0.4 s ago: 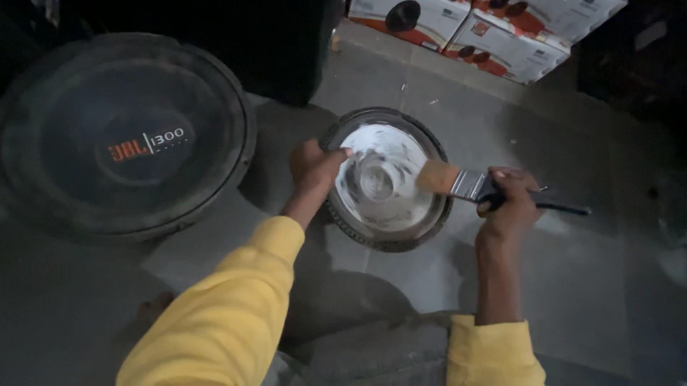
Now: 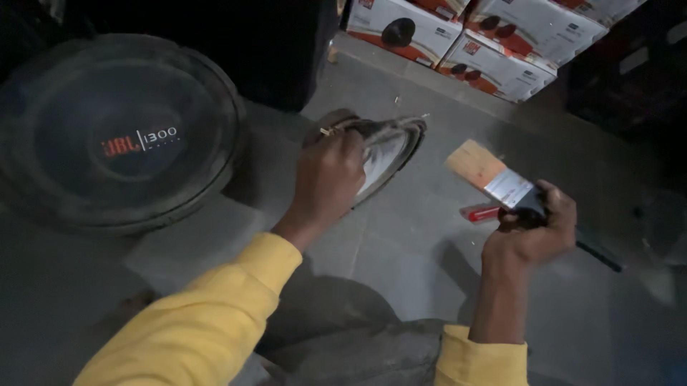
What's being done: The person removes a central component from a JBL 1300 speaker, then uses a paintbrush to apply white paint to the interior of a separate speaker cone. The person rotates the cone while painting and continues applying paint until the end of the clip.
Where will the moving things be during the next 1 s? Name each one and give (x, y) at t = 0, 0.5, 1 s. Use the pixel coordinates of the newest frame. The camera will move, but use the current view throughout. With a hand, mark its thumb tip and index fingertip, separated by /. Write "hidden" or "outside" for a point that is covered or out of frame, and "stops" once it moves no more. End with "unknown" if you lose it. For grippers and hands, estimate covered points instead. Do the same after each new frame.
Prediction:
small speaker with white cone: (374, 157) (393, 224) (400, 190)
paintbrush with black handle: (526, 199) (549, 211) (543, 204)
left hand: (358, 150)/(358, 144) (414, 277)/(410, 275) (366, 190)/(371, 176)
right hand: (557, 194)/(544, 187) (586, 206)/(575, 201) (581, 201)/(564, 197)

